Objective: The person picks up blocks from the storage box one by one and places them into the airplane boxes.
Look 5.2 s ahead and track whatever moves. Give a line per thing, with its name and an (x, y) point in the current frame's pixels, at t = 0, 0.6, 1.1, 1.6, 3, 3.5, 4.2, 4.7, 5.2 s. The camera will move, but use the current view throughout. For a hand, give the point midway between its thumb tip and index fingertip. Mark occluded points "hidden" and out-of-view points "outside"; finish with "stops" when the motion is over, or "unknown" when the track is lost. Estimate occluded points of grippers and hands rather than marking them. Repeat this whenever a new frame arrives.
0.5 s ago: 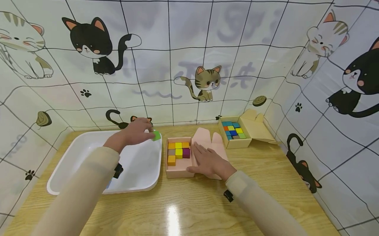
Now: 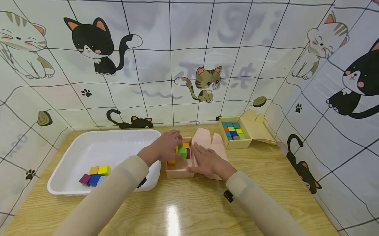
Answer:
green block: (182, 153) (181, 160) stops
left hand: (183, 152) (182, 161) (181, 156) (180, 156) (140, 149) (124, 156) (103, 171) stops

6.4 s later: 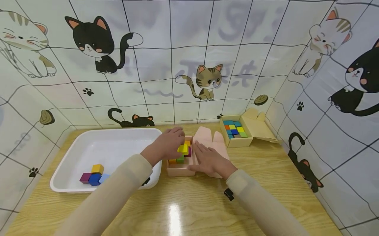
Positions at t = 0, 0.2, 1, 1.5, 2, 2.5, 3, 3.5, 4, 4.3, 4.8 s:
yellow block: (184, 149) (190, 154) (189, 158) stops
orange block: (97, 169) (97, 169) (97, 169) (97, 169) (97, 169) (97, 169) (97, 169) (99, 167) (99, 167) (99, 165) (101, 161)
left hand: (184, 149) (193, 154) (191, 155) (169, 141) (115, 136) (93, 162) (95, 171) (99, 170) (100, 169) (101, 169) (103, 165)

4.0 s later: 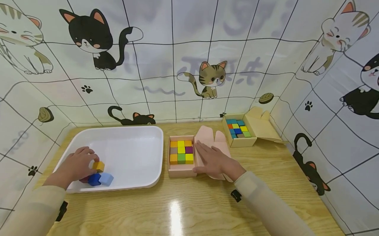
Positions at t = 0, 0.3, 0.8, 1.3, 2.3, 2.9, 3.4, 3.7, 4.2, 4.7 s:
orange block: (99, 167) (99, 165) (100, 161) (112, 155) (173, 157) (175, 162) (175, 163) (176, 165) stops
left hand: (100, 169) (100, 168) (102, 164) (113, 158) (176, 159) (176, 164) (175, 162) (175, 158) (131, 151) (108, 176)

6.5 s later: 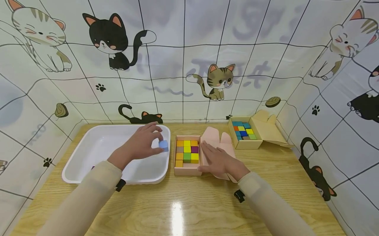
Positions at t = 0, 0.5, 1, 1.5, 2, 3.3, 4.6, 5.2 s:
light blue block: (163, 146) (189, 159) (187, 162) stops
purple block: (93, 168) (93, 168) (93, 168) (93, 168) (93, 168) (96, 170) (138, 147) (184, 150)
left hand: (164, 147) (191, 160) (187, 163) (184, 163) (162, 150) (97, 173) (138, 149) (184, 151)

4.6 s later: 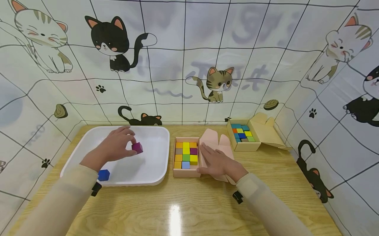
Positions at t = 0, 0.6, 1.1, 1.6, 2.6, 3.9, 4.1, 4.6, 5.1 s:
purple block: (137, 148) (183, 152) (193, 161) (194, 164) stops
dark blue block: (104, 175) (104, 175) (104, 175) (104, 175) hidden (103, 175) (104, 174) (113, 161) (137, 152)
left hand: (137, 150) (183, 153) (194, 163) (193, 166) (160, 150) (104, 177) (104, 176) (115, 163) (138, 153)

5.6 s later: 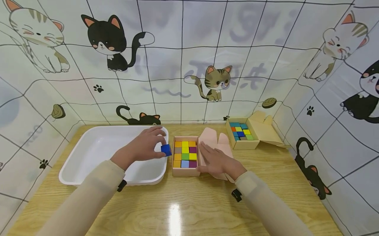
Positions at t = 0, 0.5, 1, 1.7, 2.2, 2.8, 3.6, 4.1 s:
dark blue block: (166, 150) (188, 159) (194, 161) (194, 161) (193, 161) (193, 161) hidden hidden
left hand: (167, 152) (190, 160) (196, 163) (195, 163) (179, 156) (141, 165) (135, 165) (135, 166)

